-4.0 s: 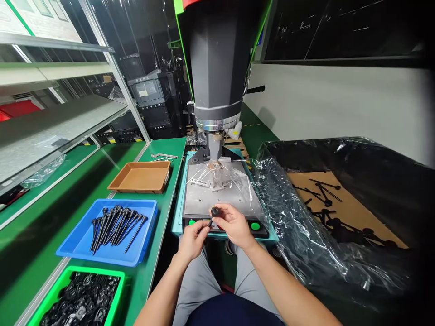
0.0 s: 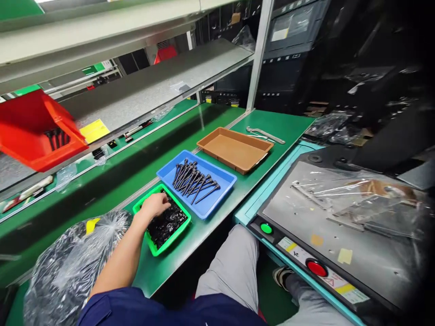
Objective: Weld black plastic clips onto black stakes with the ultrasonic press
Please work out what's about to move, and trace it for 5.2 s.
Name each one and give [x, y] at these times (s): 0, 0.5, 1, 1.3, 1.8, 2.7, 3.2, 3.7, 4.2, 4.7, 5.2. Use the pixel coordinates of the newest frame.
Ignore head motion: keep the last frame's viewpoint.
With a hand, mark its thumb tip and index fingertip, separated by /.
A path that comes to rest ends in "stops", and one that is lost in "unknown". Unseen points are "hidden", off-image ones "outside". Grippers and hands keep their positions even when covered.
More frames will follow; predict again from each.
black plastic stake: hidden hidden hidden [272, 263] [304, 286] [299, 281] [319, 278] [339, 285] [373, 279] [331, 268] [364, 214]
black plastic clip: hidden hidden hidden hidden [289, 271] [288, 266] [309, 265] [326, 272] [357, 269] [328, 248] [378, 208]
clear plastic film: [370, 204] [370, 204] [370, 204] [370, 204] [370, 204] [370, 204] [370, 204] [370, 204] [370, 204] [375, 212] [381, 218]
left hand: [168, 204]/[166, 203] [167, 215]/[166, 213] [169, 208]/[171, 206] [239, 241]/[242, 236] [293, 269]/[295, 265] [289, 268]/[295, 261] [315, 278]/[308, 259] [334, 285]/[326, 266] [345, 266]/[341, 258] [315, 200]/[305, 202] [321, 208]/[317, 208]

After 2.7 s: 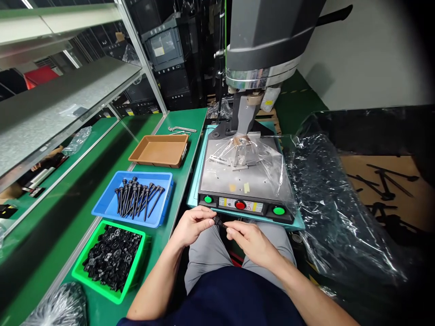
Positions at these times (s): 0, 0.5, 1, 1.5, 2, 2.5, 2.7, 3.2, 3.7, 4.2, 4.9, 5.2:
black plastic stake: [223, 225] [230, 215] [239, 212] [249, 196] [239, 203] [236, 162] [242, 152] [242, 144] [241, 143] [241, 148] stops
black plastic clip: [217, 220] [227, 211] [235, 208] [246, 195] [236, 191] [242, 154] [248, 144] [245, 138] [244, 138] [245, 141] hidden hidden
clear plastic film: [247, 157] [247, 157] [247, 157] [247, 157] [246, 157] [245, 159] [247, 156] [241, 152] [240, 151] [248, 157] [246, 162] [247, 161]
left hand: [215, 221]/[218, 214] [227, 217]/[222, 207] [237, 213]/[232, 205] [241, 197]/[238, 194] [218, 166]/[215, 170] [218, 170]/[217, 171] [220, 170]/[220, 171] [225, 162]/[224, 165] [225, 164]/[225, 166] [228, 168]/[225, 171] [225, 173]/[224, 175] [225, 173]/[223, 176]
right hand: [230, 227]/[222, 228] [230, 221]/[225, 219] [238, 217]/[233, 211] [255, 196]/[252, 189] [236, 190]/[233, 188] [241, 156]/[240, 149] [248, 147]/[247, 140] [240, 140]/[243, 137] [242, 138]/[240, 139] [254, 147]/[253, 143] [261, 148]/[255, 148] [255, 158]/[249, 157]

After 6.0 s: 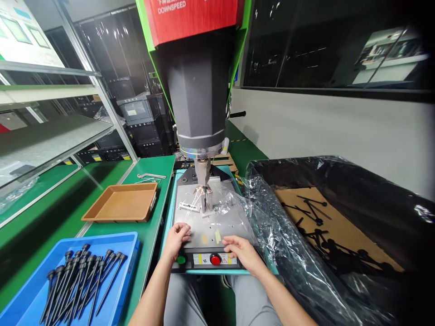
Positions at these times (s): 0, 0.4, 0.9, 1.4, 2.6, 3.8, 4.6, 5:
black plastic stake: [205, 198] [205, 198] [205, 198] [205, 198] [205, 198] [212, 237] [204, 265] [198, 266]
left hand: [188, 225]/[187, 227] [177, 264]/[167, 254] [179, 261]/[171, 252] [176, 244]/[172, 239] [181, 216]/[182, 219] [188, 220]/[193, 221] [206, 280]/[207, 268] [203, 282]/[208, 277]
right hand: [229, 246]/[224, 239] [252, 267]/[252, 270] [253, 261]/[255, 266] [266, 258]/[269, 252] [228, 256]/[229, 249] [215, 223]/[214, 220] [207, 266]/[205, 253] [198, 272]/[194, 261]

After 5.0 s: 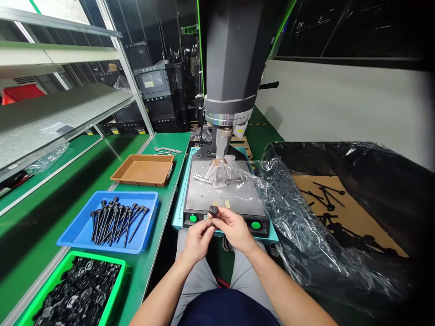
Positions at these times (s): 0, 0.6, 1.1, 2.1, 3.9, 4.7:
black plastic stake: [213, 216] [202, 219] [156, 213] hidden hidden hidden
black plastic stake: hidden hidden hidden hidden [256, 270] [242, 242]
black plastic clip: [213, 210] [202, 211] [156, 203] hidden hidden hidden
left hand: [215, 228]/[220, 226] [208, 231]/[212, 230] [159, 227]/[160, 221] [96, 300]/[94, 292] [211, 224]/[214, 224] [213, 225]/[211, 221]
right hand: [213, 219]/[209, 213] [201, 221]/[203, 215] [200, 222]/[205, 203] unknown

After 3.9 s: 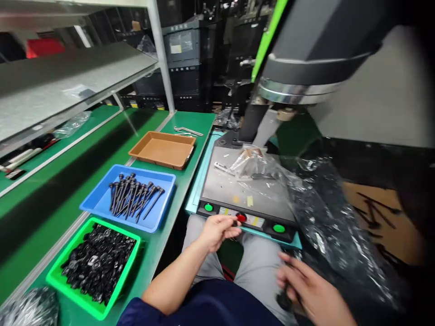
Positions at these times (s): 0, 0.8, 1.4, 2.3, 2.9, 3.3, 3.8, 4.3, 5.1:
black plastic stake: [287, 283] [274, 250] [276, 257] [262, 253] [250, 245] [249, 248] [249, 251] [253, 245] [253, 234]
black plastic clip: hidden [241, 224] [244, 226] [243, 221] [248, 229] [245, 231] [245, 234] [248, 233] [250, 227]
left hand: [236, 221]/[238, 220] [241, 224]/[237, 218] [244, 227]/[240, 223] [242, 221]/[238, 217] [245, 234]/[243, 228] [242, 235]/[241, 230] [242, 236]/[241, 232] [245, 235]/[243, 231] [258, 236]/[251, 221]
right hand: [272, 259]/[266, 250] [274, 253]/[271, 247] [278, 264]/[279, 258] [262, 279]/[264, 252] [253, 251]/[244, 253] [254, 256]/[240, 252] [253, 257]/[241, 251] [260, 254]/[248, 244] [253, 240]/[249, 226]

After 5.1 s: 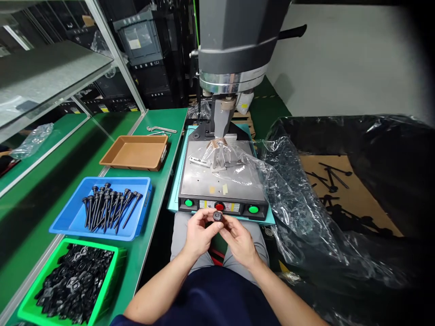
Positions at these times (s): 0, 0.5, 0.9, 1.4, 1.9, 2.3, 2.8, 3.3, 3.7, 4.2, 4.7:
black plastic stake: [222, 222] [226, 211] [226, 221] [209, 204] [219, 153] [219, 149] [219, 146] [217, 151] stops
black plastic clip: [217, 216] [225, 208] [223, 206] [207, 186] [223, 145] [221, 141] [221, 139] [219, 142] stops
left hand: [222, 224]/[216, 211] [213, 207]/[207, 191] [200, 174]/[191, 167] [197, 169]/[194, 172] [199, 169]/[196, 173] [200, 166]/[197, 171] [198, 165]/[196, 170] [197, 166]/[195, 172] [196, 167]/[194, 172] [195, 173]/[190, 172] [194, 175]/[189, 172]
right hand: [222, 227]/[218, 215] [226, 212]/[224, 201] [224, 210]/[223, 204] [205, 183]/[204, 183] [222, 150]/[223, 144] [217, 143]/[219, 138] [218, 141]/[217, 140] [225, 148]/[226, 142] [237, 168]/[237, 160] [238, 186]/[239, 176] [239, 187]/[241, 179]

